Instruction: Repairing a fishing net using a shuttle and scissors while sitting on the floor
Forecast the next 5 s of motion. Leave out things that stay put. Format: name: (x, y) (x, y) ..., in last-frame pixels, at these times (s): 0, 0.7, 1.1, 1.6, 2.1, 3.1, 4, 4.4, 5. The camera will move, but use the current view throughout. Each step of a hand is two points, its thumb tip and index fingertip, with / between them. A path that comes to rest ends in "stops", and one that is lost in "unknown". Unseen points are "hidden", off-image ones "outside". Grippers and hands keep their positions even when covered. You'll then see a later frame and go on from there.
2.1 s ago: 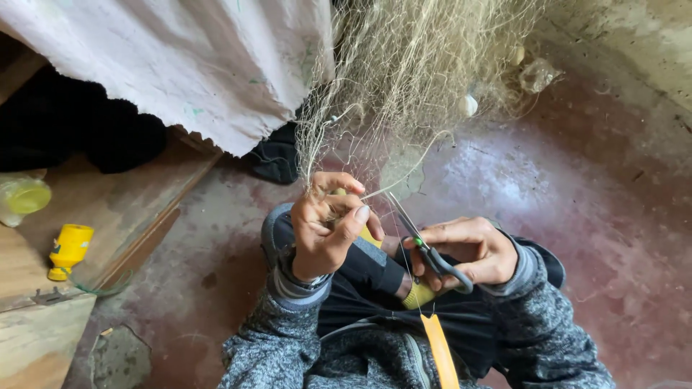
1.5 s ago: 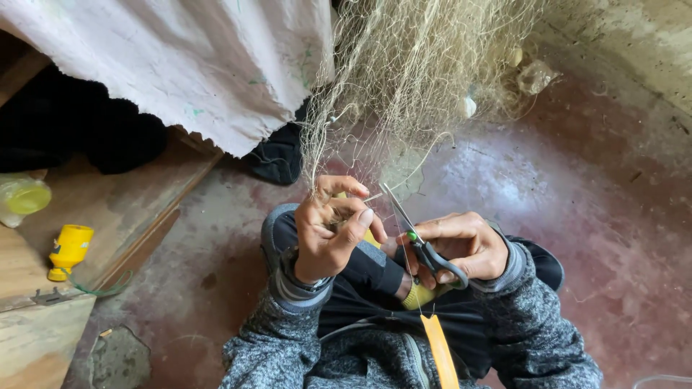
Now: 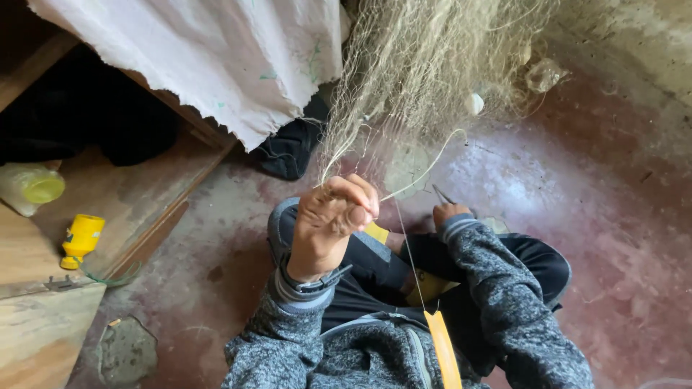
black-handled scissors: (447, 200) (472, 228) stops
orange netting shuttle: (443, 350) (424, 299) (408, 205) (401, 187) (408, 199) (488, 194) (465, 155) (423, 169) (406, 168)
pale fishing net: (416, 67) (408, 73) (421, 77) (427, 82) (431, 94) (439, 97) (411, 81) (430, 103) (438, 103)
left hand: (365, 216)/(370, 207) (353, 215)/(356, 211) (369, 204)/(368, 204) (378, 206)/(379, 205) (388, 216)/(389, 217) (375, 199)/(370, 193) (362, 188)/(363, 191) (362, 185)/(368, 190) (374, 189)/(377, 194)
right hand: (439, 217)/(441, 216) (450, 288)/(423, 273) (408, 195)/(394, 191) (402, 190)/(398, 183) (403, 196)/(400, 183) (521, 212)/(508, 190) (437, 190)/(397, 210) (415, 179)/(413, 178) (415, 170)/(407, 172)

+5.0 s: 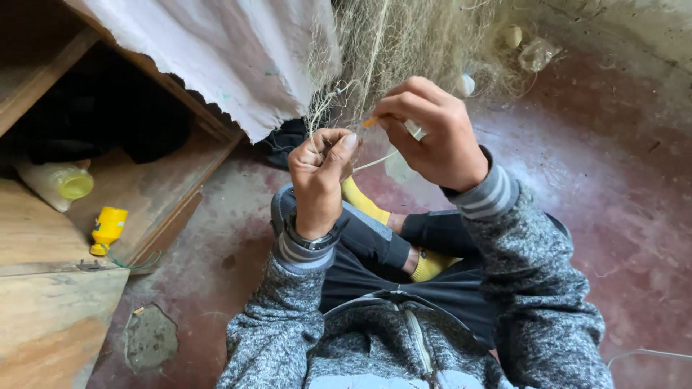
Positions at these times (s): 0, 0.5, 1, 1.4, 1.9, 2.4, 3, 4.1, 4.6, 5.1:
orange netting shuttle: (381, 120) (379, 134) (457, 121) (406, 104) (394, 110) (419, 142) (395, 154) (397, 175) (397, 138) (417, 128)
pale fishing net: (398, 52) (398, 52) (390, 57) (388, 56) (391, 55) (403, 59) (397, 66) (401, 70) (404, 63) (408, 58)
left hand: (350, 137)/(355, 144) (356, 137)/(360, 140) (351, 147)/(351, 141) (342, 153)/(336, 150) (334, 148)/(330, 149) (341, 164)/(337, 162) (334, 161)/(332, 159) (336, 175)/(331, 167) (341, 167)/(339, 163) (338, 158)/(335, 160)
right hand: (381, 112)/(373, 113) (368, 134)/(374, 106) (452, 125)/(462, 115) (395, 108)/(389, 108) (375, 113)/(370, 109) (400, 129)/(390, 128) (384, 159)/(376, 153) (382, 165)/(374, 161) (373, 148)/(375, 140) (394, 140)/(398, 135)

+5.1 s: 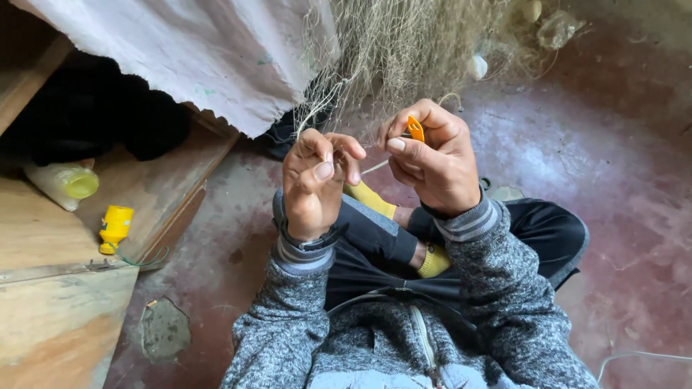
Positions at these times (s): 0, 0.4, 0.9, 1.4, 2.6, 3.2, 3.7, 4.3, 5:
orange netting shuttle: (416, 130) (423, 133) (423, 135) (420, 152) (413, 185) (416, 183) (418, 177) stops
left hand: (330, 165)/(327, 166) (332, 168)/(329, 167) (334, 172)/(333, 173) (333, 177)/(332, 177) (346, 185)/(335, 189) (346, 186)/(338, 193) (344, 189)/(336, 194) (341, 189)/(336, 192) (350, 188)/(346, 191)
right hand: (391, 144)/(396, 138) (399, 146)/(403, 141) (397, 147)/(401, 139) (393, 155)/(395, 140) (381, 183)/(378, 183) (386, 184)/(381, 178) (388, 174)/(386, 171) stops

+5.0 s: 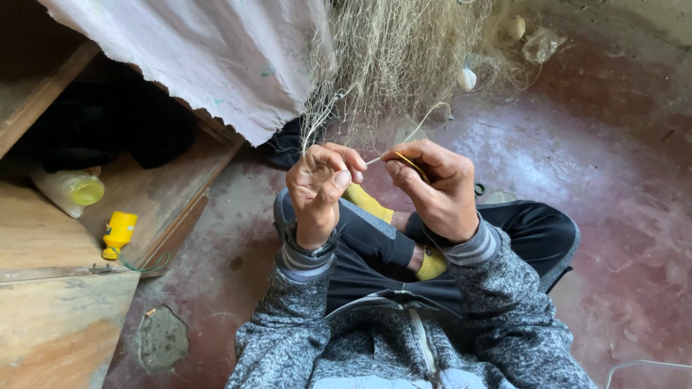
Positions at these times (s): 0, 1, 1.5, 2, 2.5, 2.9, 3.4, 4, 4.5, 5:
orange netting shuttle: (411, 165) (411, 170) (412, 171) (407, 175) (407, 175) (410, 153) (428, 150) (410, 144) (385, 143) (397, 150)
right hand: (385, 164)/(385, 162) (386, 172)/(384, 168) (388, 173)/(385, 169) (382, 177)/(379, 172) (383, 177)/(380, 170) (393, 159)/(387, 160) (432, 139)/(426, 131) (392, 143)/(384, 139) (383, 142)/(375, 135) (378, 148)/(373, 142)

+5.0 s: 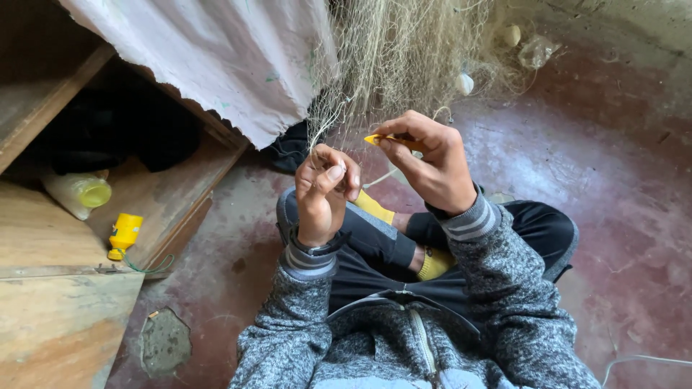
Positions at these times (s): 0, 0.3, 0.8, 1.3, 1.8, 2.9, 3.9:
orange netting shuttle: (398, 142) (390, 143) (366, 217) (399, 167) (385, 163) (387, 151) (478, 154)
left hand: (341, 167)/(340, 169) (347, 169)/(347, 172) (344, 171)/(345, 172) (354, 173)/(352, 173) (359, 177)/(357, 177) (359, 180)/(357, 180) (352, 174)/(348, 177)
right hand: (380, 141)/(375, 134) (375, 144)/(374, 114) (356, 232)/(364, 249) (405, 169)/(396, 159) (391, 163)/(384, 153) (392, 153)/(389, 139) (476, 164)/(467, 155)

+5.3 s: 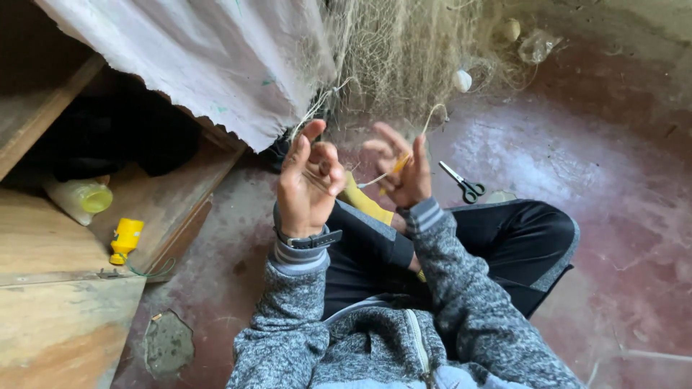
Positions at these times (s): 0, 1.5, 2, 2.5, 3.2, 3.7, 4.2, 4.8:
orange netting shuttle: (396, 171) (451, 189) (427, 170) (410, 186) (469, 140) (466, 160) (463, 180) (480, 162)
pale fishing net: (402, 63) (425, 71) (417, 65) (384, 63) (378, 53) (389, 49) (422, 42) (428, 34)
left hand: (305, 140)/(321, 123) (226, 175)/(266, 154) (201, 194)/(249, 140) (238, 169)/(283, 130) (207, 174)/(254, 126) (191, 182)/(232, 125) (214, 167)/(259, 135) (247, 169)/(292, 145)
right hand: (422, 133)/(379, 125) (466, 158)/(447, 145) (426, 144)/(409, 141) (366, 169)/(371, 146) (446, 127)/(438, 137) (478, 115)/(442, 103) (509, 159)/(492, 169) (497, 131)/(493, 143)

